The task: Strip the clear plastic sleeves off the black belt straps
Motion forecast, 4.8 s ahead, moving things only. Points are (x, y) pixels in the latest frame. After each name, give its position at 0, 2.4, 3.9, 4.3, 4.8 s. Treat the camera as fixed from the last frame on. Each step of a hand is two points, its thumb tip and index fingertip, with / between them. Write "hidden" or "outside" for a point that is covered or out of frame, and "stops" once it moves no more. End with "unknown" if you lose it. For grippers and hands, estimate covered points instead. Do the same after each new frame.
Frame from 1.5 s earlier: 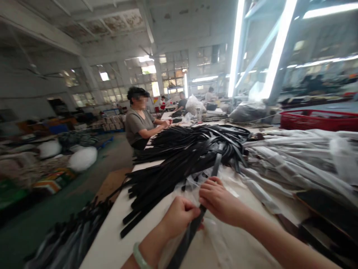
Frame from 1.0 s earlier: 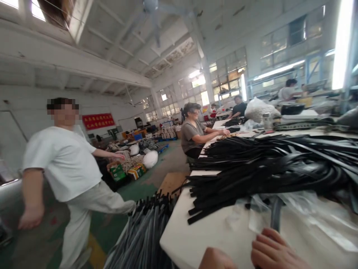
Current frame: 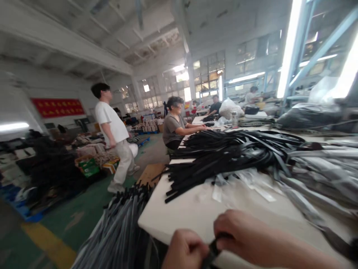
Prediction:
black belt strap: hidden hidden (235, 189) (246, 185) (241, 188)
clear plastic sleeve: hidden (227, 200) (204, 203) (226, 197) (212, 196)
right hand: (223, 235)/(225, 244) (239, 191)/(229, 190) (232, 190)/(229, 189) (237, 187)/(240, 190) (238, 195)/(241, 191)

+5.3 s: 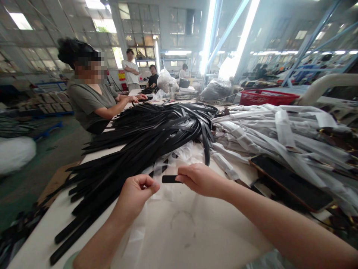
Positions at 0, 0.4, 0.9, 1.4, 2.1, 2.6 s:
black belt strap: (172, 179) (173, 178) (171, 179) (172, 193) (167, 218) (169, 201)
clear plastic sleeve: (140, 223) (143, 219) (142, 221) (143, 235) (139, 246) (147, 236)
left hand: (163, 185)/(157, 192) (164, 184)/(161, 181) (164, 183)/(163, 179) (167, 195)/(168, 204) (147, 240)/(147, 256) (163, 217)/(162, 237)
right hand: (176, 178)/(186, 183) (177, 177)/(186, 182) (177, 179)/(185, 184) (175, 199)/(183, 192) (181, 209)/(187, 201) (181, 195)/(185, 191)

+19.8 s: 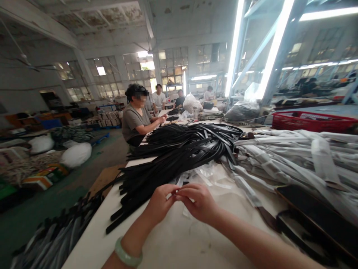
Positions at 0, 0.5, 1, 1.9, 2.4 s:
clear plastic sleeve: (178, 191) (161, 237) (124, 237) (166, 213) (166, 214)
black belt strap: hidden (143, 198) (171, 163) (188, 196) (187, 195)
left hand: (180, 195)/(183, 194) (164, 264)/outside (108, 230)/(107, 234) (179, 205)/(171, 206) (179, 205)/(174, 206)
right hand: (182, 195)/(177, 199) (148, 206)/(144, 192) (170, 169)/(168, 169) (191, 196)/(196, 201) (193, 195)/(197, 201)

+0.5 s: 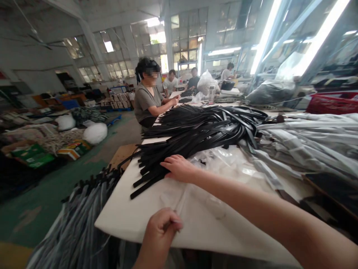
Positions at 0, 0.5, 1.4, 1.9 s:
clear plastic sleeve: (182, 202) (150, 197) (185, 183) (185, 184)
black belt strap: (159, 170) (193, 138) (205, 172) (206, 170)
left hand: (183, 222)/(179, 233) (134, 191)/(133, 194) (195, 179)/(187, 179) (196, 179)/(190, 179)
right hand: (165, 178)/(160, 166) (192, 144)/(189, 144) (210, 172)/(213, 177) (211, 171)/(215, 176)

